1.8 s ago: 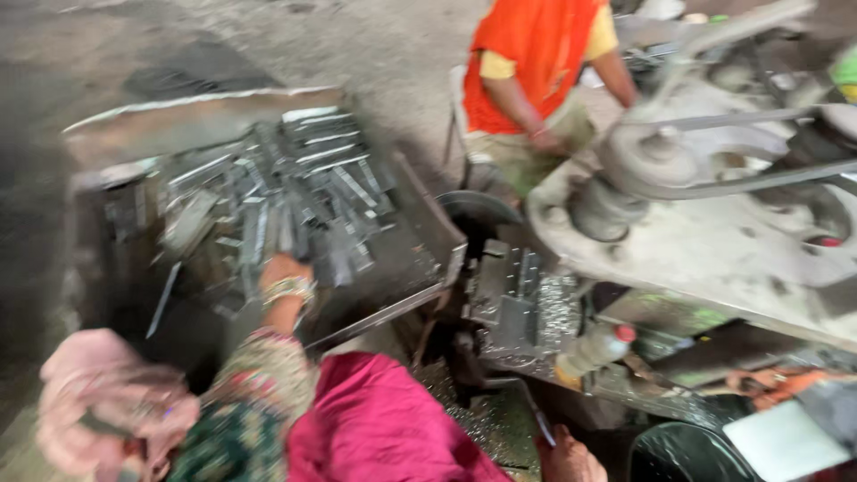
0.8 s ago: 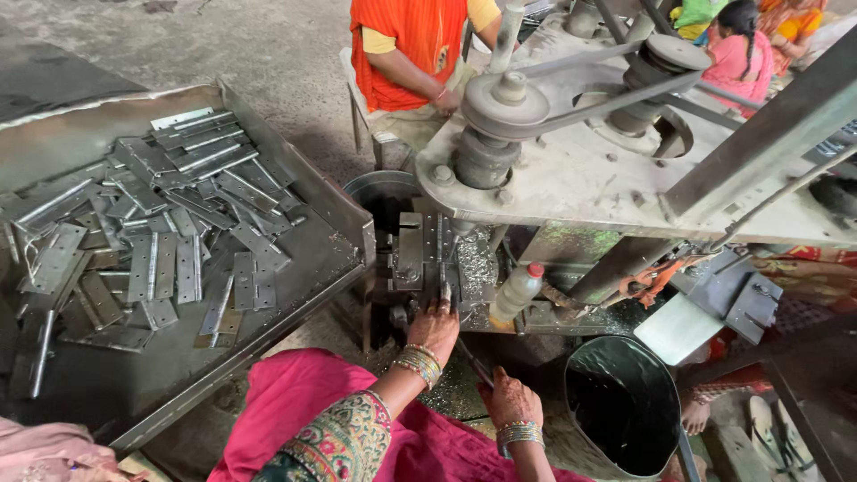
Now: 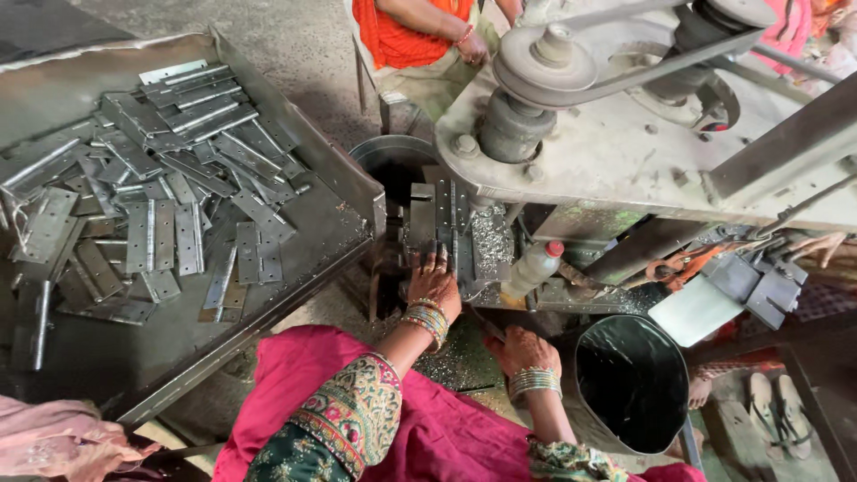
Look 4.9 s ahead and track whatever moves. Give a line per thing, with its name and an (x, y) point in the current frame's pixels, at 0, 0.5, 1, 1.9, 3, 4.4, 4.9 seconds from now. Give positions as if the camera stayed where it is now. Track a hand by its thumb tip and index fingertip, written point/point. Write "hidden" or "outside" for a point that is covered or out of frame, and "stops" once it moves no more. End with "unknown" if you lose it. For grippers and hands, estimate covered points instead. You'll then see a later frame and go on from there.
bent metal lever handle: (487, 327) (484, 322) (485, 334) (476, 344) (480, 353) (479, 336) (479, 349)
folded steel hinge: (453, 250) (449, 234) (451, 228) (445, 218) (456, 241) (447, 241) (448, 240)
left hand: (450, 284)/(449, 262) (450, 269)/(445, 258) (446, 269)/(446, 254) (441, 237)/(438, 230) (466, 274)/(459, 274) (446, 271)/(445, 260) (445, 275)/(443, 261)
right hand: (487, 345)/(511, 346) (488, 345)/(510, 344) (489, 364)/(507, 359) (477, 361)/(497, 361) (476, 379)/(497, 368) (479, 359)/(502, 362) (477, 370)/(497, 370)

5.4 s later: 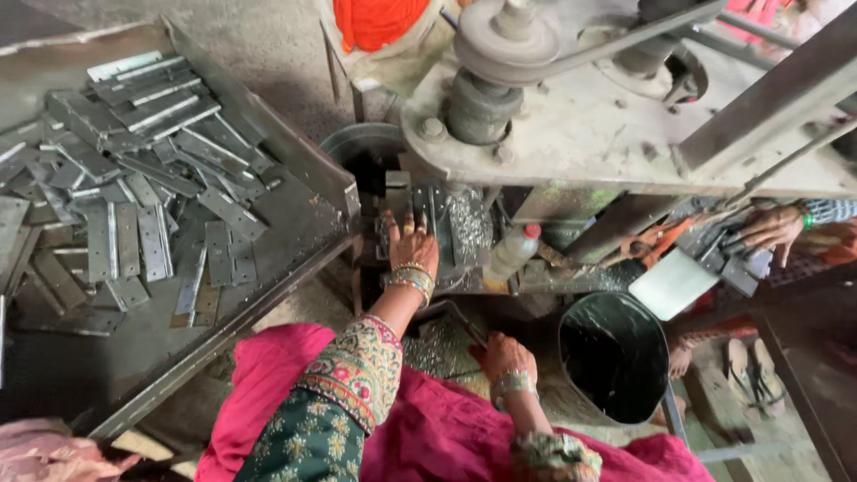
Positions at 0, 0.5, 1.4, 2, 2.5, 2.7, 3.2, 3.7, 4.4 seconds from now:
bent metal lever handle: (467, 325) (469, 338) (478, 347) (475, 343) (482, 340) (471, 338) (471, 339) (471, 340) (477, 346)
folded steel hinge: (232, 214) (232, 214) (232, 214) (203, 231) (261, 227) (290, 218) (467, 313) (435, 249) (435, 244)
left hand: (430, 252)/(428, 245) (431, 244)/(429, 231) (432, 222)/(427, 210) (248, 242)/(206, 225) (256, 231)/(257, 231) (294, 249)/(289, 228) (460, 317)/(459, 306) (429, 261)/(425, 238) (433, 271)/(435, 258)
right hand: (468, 352)/(490, 351) (470, 362)/(491, 361) (475, 364)/(495, 364) (479, 367)/(498, 347) (483, 363)/(502, 351) (474, 353)/(496, 337) (471, 342)/(475, 318) (481, 356)/(497, 341) (477, 366)/(497, 366)

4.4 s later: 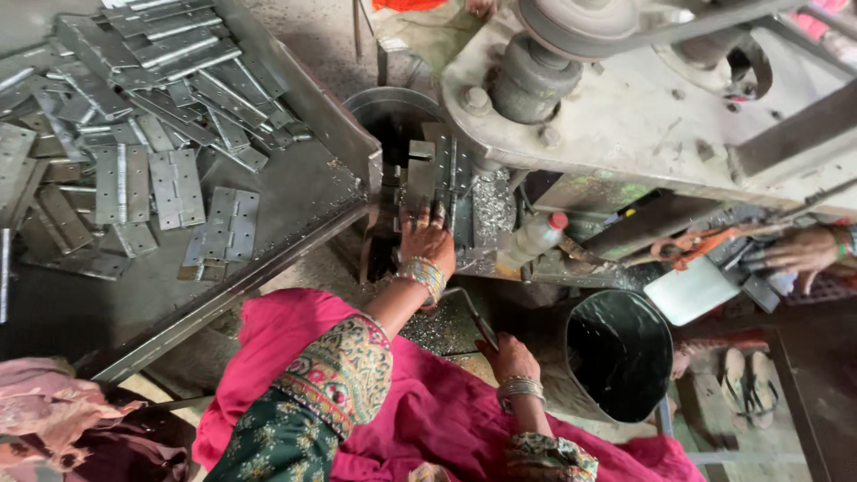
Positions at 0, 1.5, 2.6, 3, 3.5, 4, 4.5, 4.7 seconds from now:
folded steel hinge: (451, 214) (451, 184) (460, 271) (458, 197) (458, 229) (460, 231) (457, 227) (452, 208)
left hand: (445, 242)/(447, 229) (450, 221)/(446, 213) (440, 298)/(437, 274) (462, 228)/(454, 229) (448, 258)/(442, 244) (451, 254)/(448, 240) (445, 245)/(443, 236) (443, 236)/(438, 230)
right hand: (478, 341)/(497, 342) (472, 332)/(496, 338) (471, 343)/(494, 332) (467, 343)/(489, 334) (472, 328)/(495, 329) stops

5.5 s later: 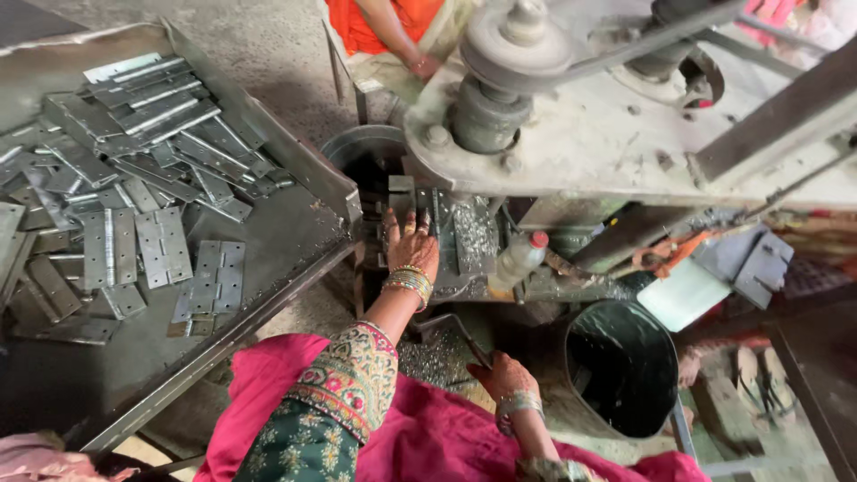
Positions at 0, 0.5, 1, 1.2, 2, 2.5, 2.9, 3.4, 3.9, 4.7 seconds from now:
bent metal lever handle: (471, 344) (478, 336) (480, 343) (480, 339) (477, 342) (479, 338) (479, 339) (481, 329) (478, 326) (472, 314)
folded steel hinge: (435, 221) (438, 191) (435, 207) (435, 207) (435, 207) (435, 207) hidden hidden hidden hidden
grey steel hinge: (217, 276) (217, 276) (207, 274) (206, 263) (345, 252) (442, 259) (442, 237) (439, 220) (436, 224) (439, 237)
left hand: (432, 246)/(430, 240) (440, 221)/(436, 212) (235, 281)/(225, 276) (215, 270)/(204, 265) (325, 253)/(331, 246) (453, 285)/(449, 268) (438, 272)/(438, 244) (443, 252)/(435, 239) (441, 256)/(434, 249) (436, 273)/(429, 274)
right hand: (471, 365)/(495, 362) (478, 366)/(501, 368) (485, 366)/(506, 354) (486, 364)/(505, 355) (484, 367)/(502, 361) (482, 356)/(504, 350) (475, 357)/(493, 364) (480, 335)/(507, 338) (475, 342)/(502, 345) (468, 330)/(499, 332)

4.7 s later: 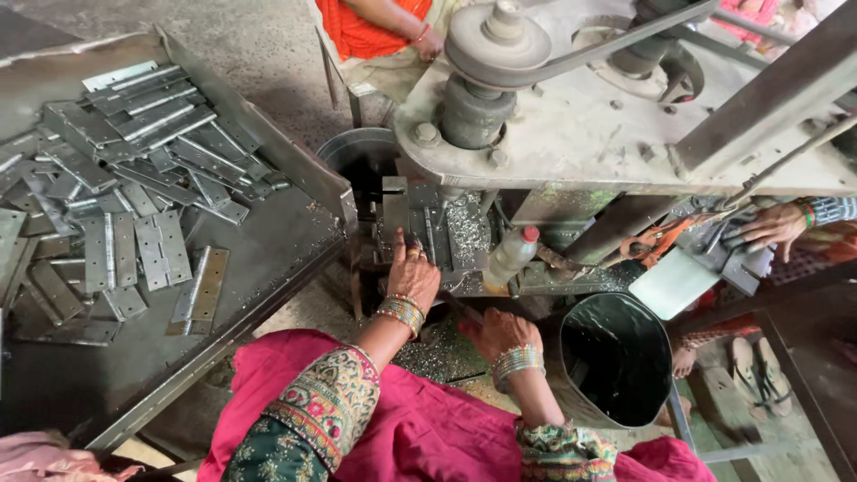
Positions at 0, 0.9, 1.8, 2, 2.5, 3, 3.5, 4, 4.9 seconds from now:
bent metal lever handle: (466, 312) (469, 323) (465, 329) (470, 330) (468, 342) (462, 321) (467, 321) (466, 315) (474, 342)
grey steel hinge: (428, 236) (429, 219) (425, 203) (429, 209) (420, 207) (427, 243) (428, 222) (422, 211) (434, 230)
left hand: (430, 272)/(423, 274) (430, 261)/(423, 259) (431, 235)/(427, 221) (427, 239)/(424, 231) (419, 226)/(417, 218) (421, 265)/(418, 253) (423, 256)/(417, 253) (418, 250)/(414, 244) (451, 259)/(446, 254)
right hand: (463, 328)/(493, 329) (467, 347)/(492, 352) (467, 352)/(490, 356) (468, 347)/(493, 349) (467, 358)/(490, 361) (463, 337)/(491, 335) (467, 348)/(491, 355) (469, 347)/(494, 350) (473, 366)/(493, 358)

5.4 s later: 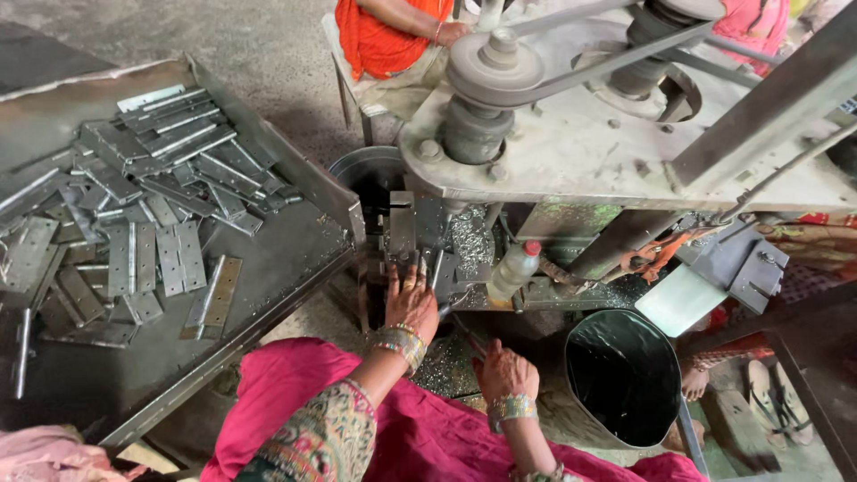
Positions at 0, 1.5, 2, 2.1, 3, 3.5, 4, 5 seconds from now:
bent metal lever handle: (470, 340) (472, 329) (468, 338) (469, 356) (471, 348) (470, 340) (475, 350) (479, 356)
grey steel hinge: (437, 272) (433, 243) (429, 250) (427, 248) (432, 234) (432, 220) (433, 215) (433, 225)
grey steel hinge: (181, 258) (181, 258) (181, 258) (181, 258) (181, 258) (181, 258) (181, 258) (156, 286)
left hand: (428, 298)/(428, 285) (430, 276)/(424, 273) (430, 284)/(424, 285) (430, 286)/(422, 290) (430, 257)/(425, 250) (430, 240)/(423, 229) (426, 251)/(423, 233) (219, 275)/(208, 271)
right hand: (472, 359)/(494, 356) (475, 357)/(497, 356) (471, 364)/(493, 364) (468, 375)/(490, 378) (471, 368)/(493, 369) (467, 359)/(491, 360) (481, 370)/(499, 369) (484, 367)/(497, 351)

